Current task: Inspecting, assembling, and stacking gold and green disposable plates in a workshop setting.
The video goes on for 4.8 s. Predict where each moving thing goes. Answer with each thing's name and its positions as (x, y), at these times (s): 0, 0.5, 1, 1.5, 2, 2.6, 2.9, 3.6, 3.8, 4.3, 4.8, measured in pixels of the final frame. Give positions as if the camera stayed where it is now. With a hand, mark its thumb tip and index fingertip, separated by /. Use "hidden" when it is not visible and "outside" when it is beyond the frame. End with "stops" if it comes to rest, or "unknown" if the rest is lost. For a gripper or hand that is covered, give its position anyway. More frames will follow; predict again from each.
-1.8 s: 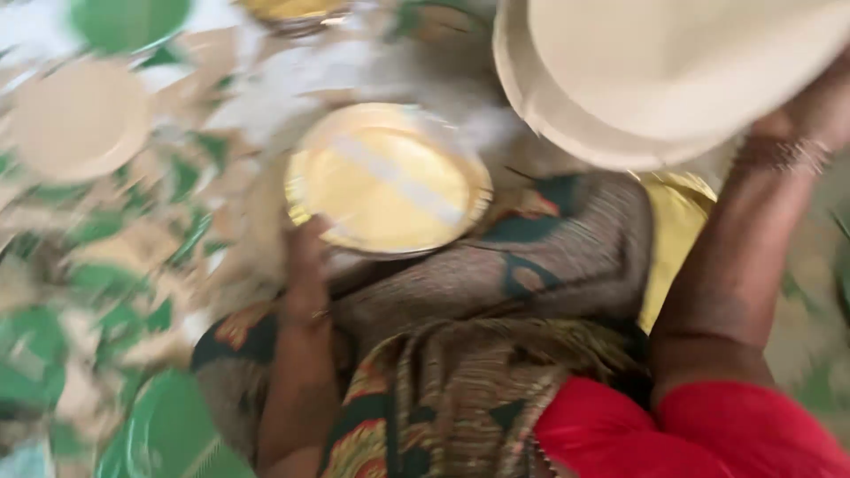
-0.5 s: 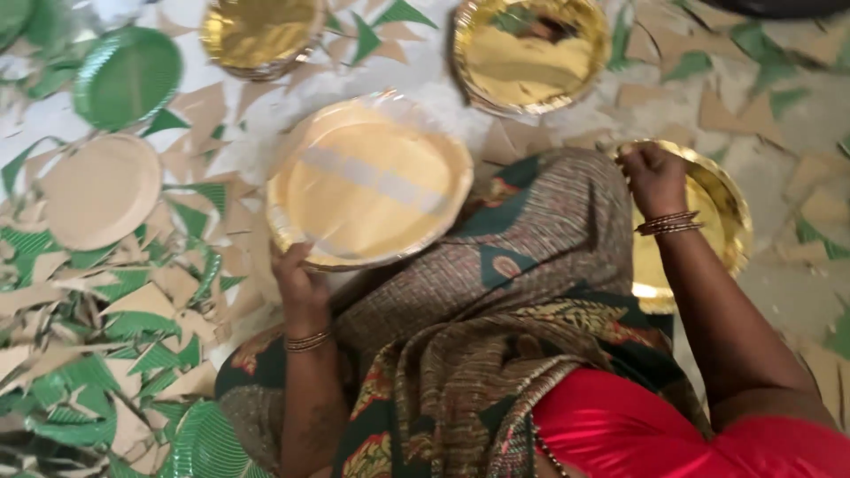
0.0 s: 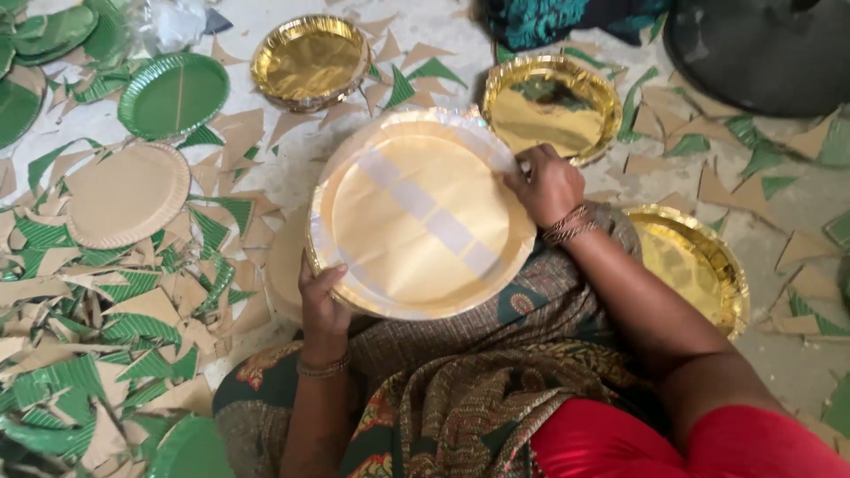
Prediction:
bunch of gold foil plates: (420, 220) (378, 246) (266, 186) (359, 285) (436, 262) (438, 276) (459, 294) (403, 280) (412, 206) (441, 113) (412, 135)
taped gold paper plate: (422, 212) (450, 176) (512, 132) (560, 195) hidden hidden hidden hidden hidden hidden hidden
stack of brown-backed plates: (292, 266) (292, 266) (292, 266) (292, 266) (292, 266) (292, 266) (292, 266) (292, 266) (292, 266) (292, 266) (333, 270)
left hand: (340, 267)/(324, 228) (327, 261)/(317, 230) (243, 274)/(244, 263) (351, 268)/(353, 249) (362, 264)/(363, 250) (396, 281)/(366, 226) (394, 286)/(380, 221) (318, 252)/(311, 239) (268, 270)/(267, 259) (301, 292)/(289, 268) (288, 274)/(296, 277)
right hand: (502, 177)/(517, 163) (557, 138)/(569, 139) (617, 131)/(602, 122) (583, 193)/(557, 182) (590, 210)/(572, 199) (633, 189)/(572, 188) (591, 210)/(585, 190) (520, 234)/(512, 235) (538, 174)/(528, 175) (547, 104)/(543, 101) (507, 122)/(509, 124)

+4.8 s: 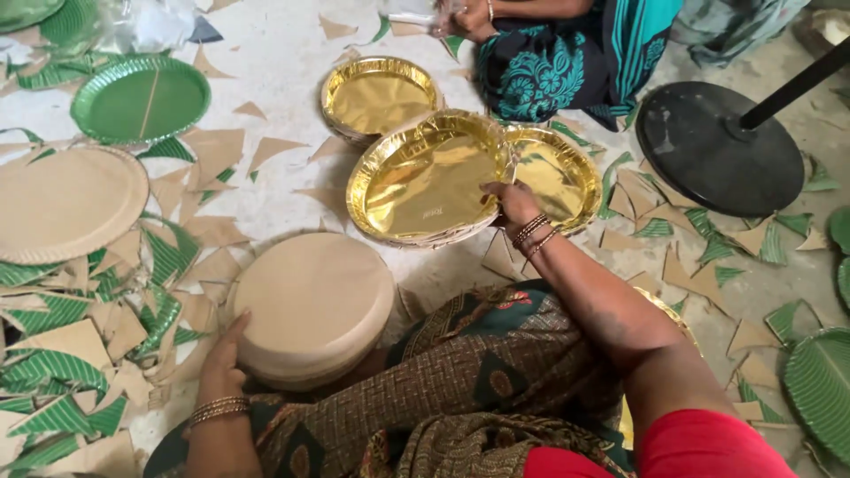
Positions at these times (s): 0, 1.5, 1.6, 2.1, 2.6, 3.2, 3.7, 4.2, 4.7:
bunch of gold foil plates: (430, 178) (403, 169) (396, 160) (325, 168) stops
stack of brown-backed plates: (312, 305) (276, 317) (275, 308) (284, 296) (315, 270) (317, 269) (317, 272) (322, 270) (328, 264)
left hand: (246, 312)/(251, 316) (255, 317)/(249, 301) (251, 316)/(242, 299) (312, 270)/(312, 251) (346, 257)/(338, 246) (339, 258)/(329, 245) (334, 259)/(325, 242) (334, 259)/(329, 249) (332, 257)/(332, 247)
right hand: (485, 183)/(486, 185) (461, 176)/(457, 179) (459, 167)/(457, 172) (381, 217)/(370, 209) (376, 263)/(362, 210) (371, 271)/(358, 224) (369, 270)/(348, 238) (372, 286)/(350, 246) (363, 286)/(347, 250)

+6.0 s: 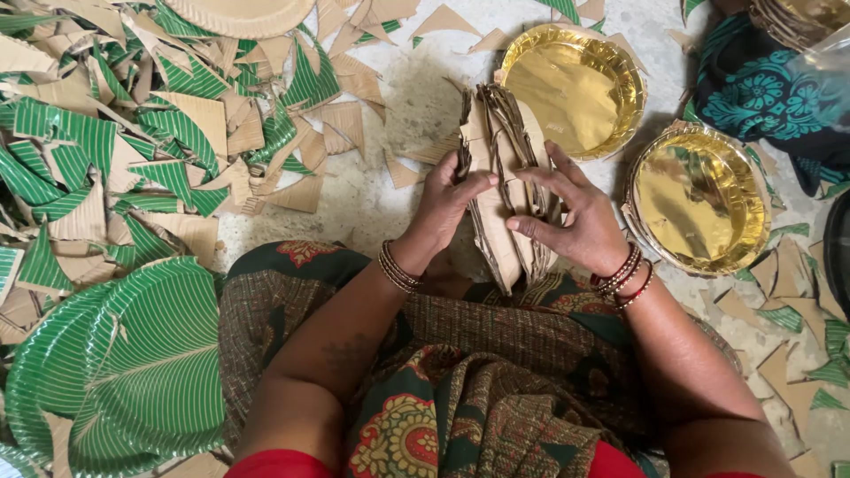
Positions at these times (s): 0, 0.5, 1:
stack of brown-backed plates: (510, 186) (478, 179) (410, 188)
bunch of brown-backed gold plates: hidden (531, 175) (558, 160)
left hand: (491, 178)/(480, 156) (472, 157)/(464, 144) (356, 114)/(319, 78)
right hand: (512, 232)/(517, 177) (530, 208)/(533, 161) (618, 148)/(617, 123)

